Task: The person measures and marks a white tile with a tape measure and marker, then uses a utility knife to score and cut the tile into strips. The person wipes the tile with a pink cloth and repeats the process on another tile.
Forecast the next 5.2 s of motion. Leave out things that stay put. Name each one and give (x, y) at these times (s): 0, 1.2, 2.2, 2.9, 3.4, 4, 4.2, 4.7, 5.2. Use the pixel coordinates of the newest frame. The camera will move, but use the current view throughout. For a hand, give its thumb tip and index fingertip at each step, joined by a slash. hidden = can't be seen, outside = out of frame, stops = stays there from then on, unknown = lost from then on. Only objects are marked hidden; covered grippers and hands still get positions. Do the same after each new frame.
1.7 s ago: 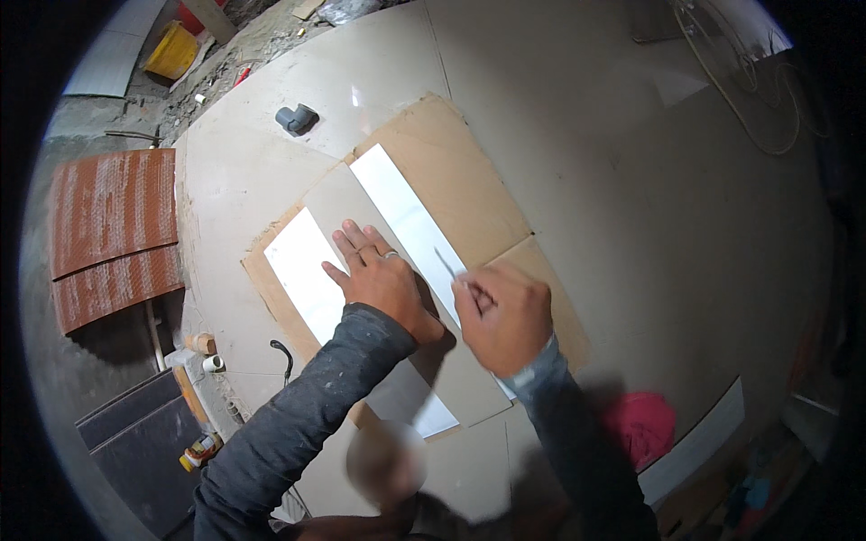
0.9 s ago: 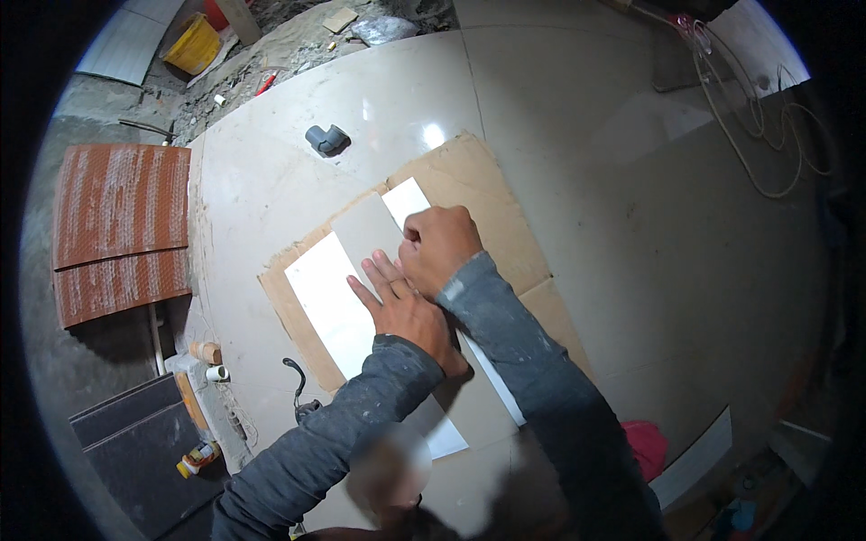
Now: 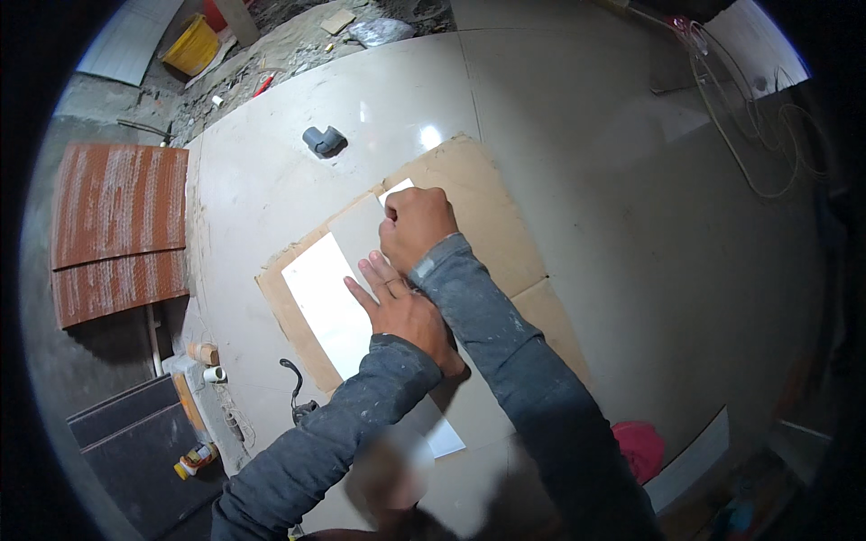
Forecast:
slim metal scoring knife: (383, 207) (424, 274) (467, 336) (431, 276) (406, 232) (465, 338) (480, 352) (399, 229) (431, 288)
left hand: (441, 352)/(403, 297) (442, 361)/(387, 271) (437, 356)/(386, 270) (438, 357)/(387, 272) (438, 360)/(387, 276) (433, 356)/(385, 272) (435, 353)/(388, 278) (436, 359)/(389, 275) (440, 358)/(386, 270)
right hand: (393, 227)/(398, 226) (442, 276)/(445, 281) (480, 326)/(482, 330) (439, 272)/(442, 277) (422, 242)/(427, 244) (483, 335)/(483, 340) (501, 350)/(499, 353) (415, 241)/(418, 243) (448, 272)/(451, 280)

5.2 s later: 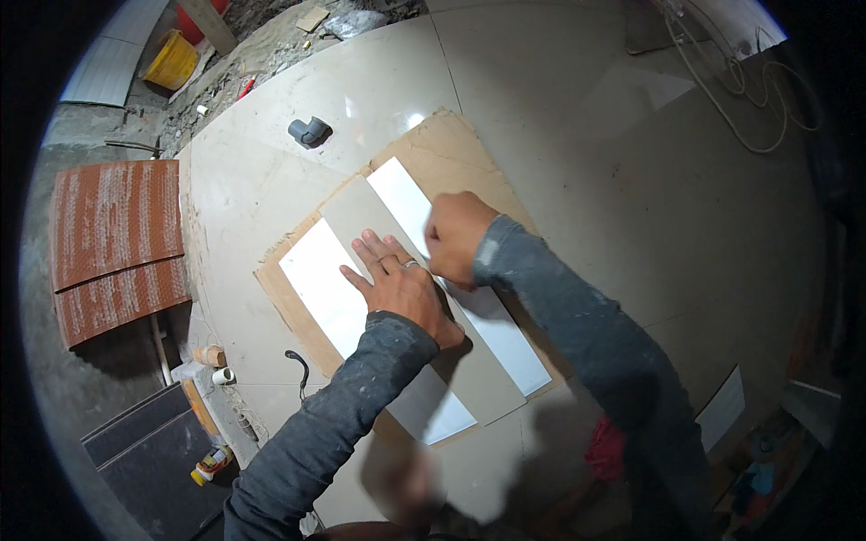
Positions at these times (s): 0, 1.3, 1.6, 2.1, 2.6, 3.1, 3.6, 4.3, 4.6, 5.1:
long beige tile strip: (421, 300) (421, 300) (421, 300) (421, 300) (421, 300) (421, 300) (423, 299) (613, 257) hidden (715, 480)
slim metal scoring knife: (426, 262) (383, 193) (375, 182) (376, 191) (378, 194) (509, 364) (481, 362) (682, 421) hidden outside
left hand: (443, 334)/(381, 251) (444, 330)/(385, 256) (444, 330)/(383, 246) (439, 326)/(383, 244) (438, 332)/(382, 253) (443, 329)/(382, 255) (447, 329)/(385, 239) (494, 391)/(490, 341) (519, 393)/(538, 350) (461, 299)/(454, 238)
right hand: (441, 245)/(445, 253) (400, 200)/(401, 204) (391, 194)/(394, 198) (395, 202)/(398, 206) (401, 202)/(402, 208) (526, 370)/(527, 362) (459, 395)/(505, 347) (602, 444)/(690, 403) unknown

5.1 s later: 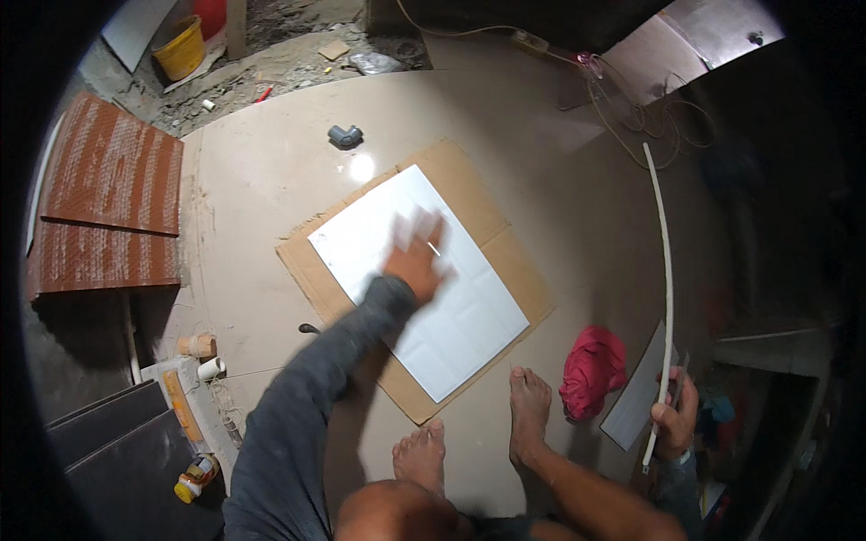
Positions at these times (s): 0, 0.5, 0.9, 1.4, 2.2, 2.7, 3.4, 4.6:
white ceramic tile: (419, 281) (419, 281) (419, 281) (419, 281) (419, 281) (419, 281) (401, 286) (611, 345)
long beige tile strip: (667, 298) (683, 273) (680, 284) (660, 292) (618, 264) (505, 218) (502, 226) (502, 226)
slim metal scoring knife: (681, 379) (687, 369) (679, 374) (665, 363) (642, 347) (552, 261) (506, 310) (634, 400)
left hand: (449, 277)/(446, 229) (390, 192)/(370, 158) (486, 340)/(503, 304) (435, 228)/(408, 193) (452, 272)/(443, 236) (369, 318)/(326, 297) (405, 366)/(372, 359) (572, 344)/(552, 336)
right hand: (660, 409)/(665, 374) (667, 402)/(674, 355) (658, 405)/(671, 363) (653, 396)/(660, 367) (615, 367)/(632, 328) (530, 290)/(552, 252) (493, 308)/(509, 273) (637, 385)/(622, 401)

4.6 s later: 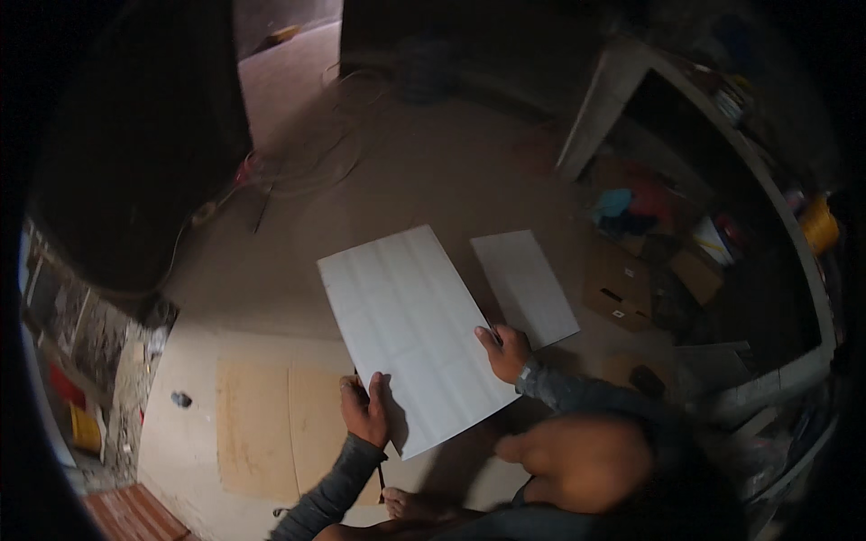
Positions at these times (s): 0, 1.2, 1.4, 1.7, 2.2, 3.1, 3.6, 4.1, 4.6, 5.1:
white ceramic tile: (417, 338) (515, 305) (514, 302) (514, 300) (514, 295) (511, 283) (509, 272) stops
long beige tile strip: (291, 354) (291, 354) (291, 354) (291, 354) (291, 354) (291, 354) (291, 354) (274, 348) (297, 302) (317, 293)
slim metal scoring knife: (495, 337) (567, 311) (563, 310) hidden hidden hidden hidden (313, 344) hidden hidden
white ceramic tile with brown back: (135, 511) (135, 511) (135, 511) (135, 511) (135, 511) (126, 520) (123, 512) (126, 503) (109, 462) (183, 401)
left hand: (380, 378)/(369, 386) (500, 336)/(483, 335) (499, 332)/(483, 334) (509, 328)/(498, 333) (504, 353)/(499, 347) unknown
right hand: (476, 330)/(491, 346) (558, 303)/(561, 310) (556, 303)/(560, 308) (552, 308)/(558, 313) (536, 299)/(545, 284) (478, 315)/(474, 288) (420, 418)/(417, 397) (317, 377)/(318, 332) (330, 332)/(338, 291) (406, 293)/(410, 268)

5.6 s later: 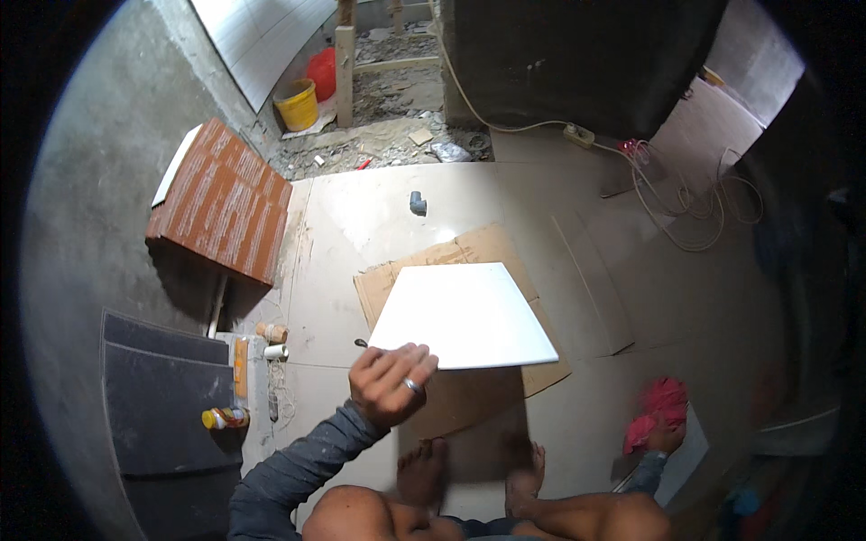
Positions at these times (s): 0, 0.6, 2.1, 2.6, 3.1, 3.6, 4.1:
slim metal scoring knife: hidden (454, 376) (402, 309) (414, 334) (530, 282) (442, 431) (414, 405)
pink cloth: (659, 413) (456, 370) (405, 295) (419, 319) (527, 283) (442, 406) (425, 382)
white ceramic tile with brown back: (460, 318) (457, 331) (464, 342) stops
left hand: (417, 366)/(429, 357) (442, 431)/(451, 423) (426, 446)/(431, 422) (426, 447)/(428, 421) (425, 450)/(425, 419) (408, 439)/(407, 417) (373, 445)/(361, 422)
right hand: (669, 429)/(675, 413) (458, 405)/(447, 365) (414, 317)/(398, 296) (431, 334)/(416, 317) (524, 284)/(537, 271) (445, 432)/(437, 409) (425, 409)/(413, 380)

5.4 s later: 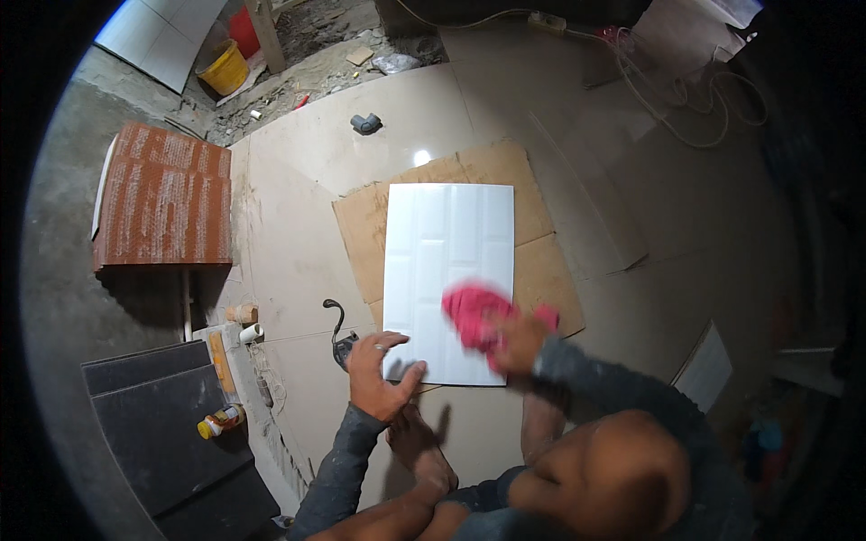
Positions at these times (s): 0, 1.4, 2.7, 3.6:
slim metal scoring knife: hidden (460, 421) (423, 415) (388, 203)
pink cloth: (490, 321) (467, 424) (430, 414) (408, 197)
left hand: (417, 359)/(402, 339) (388, 405)/(371, 354) (360, 422)/(357, 410) (468, 360)/(438, 306)
right hand: (482, 341)/(476, 326) (457, 406)/(459, 401) (439, 409)/(419, 393) (404, 206)/(396, 189)

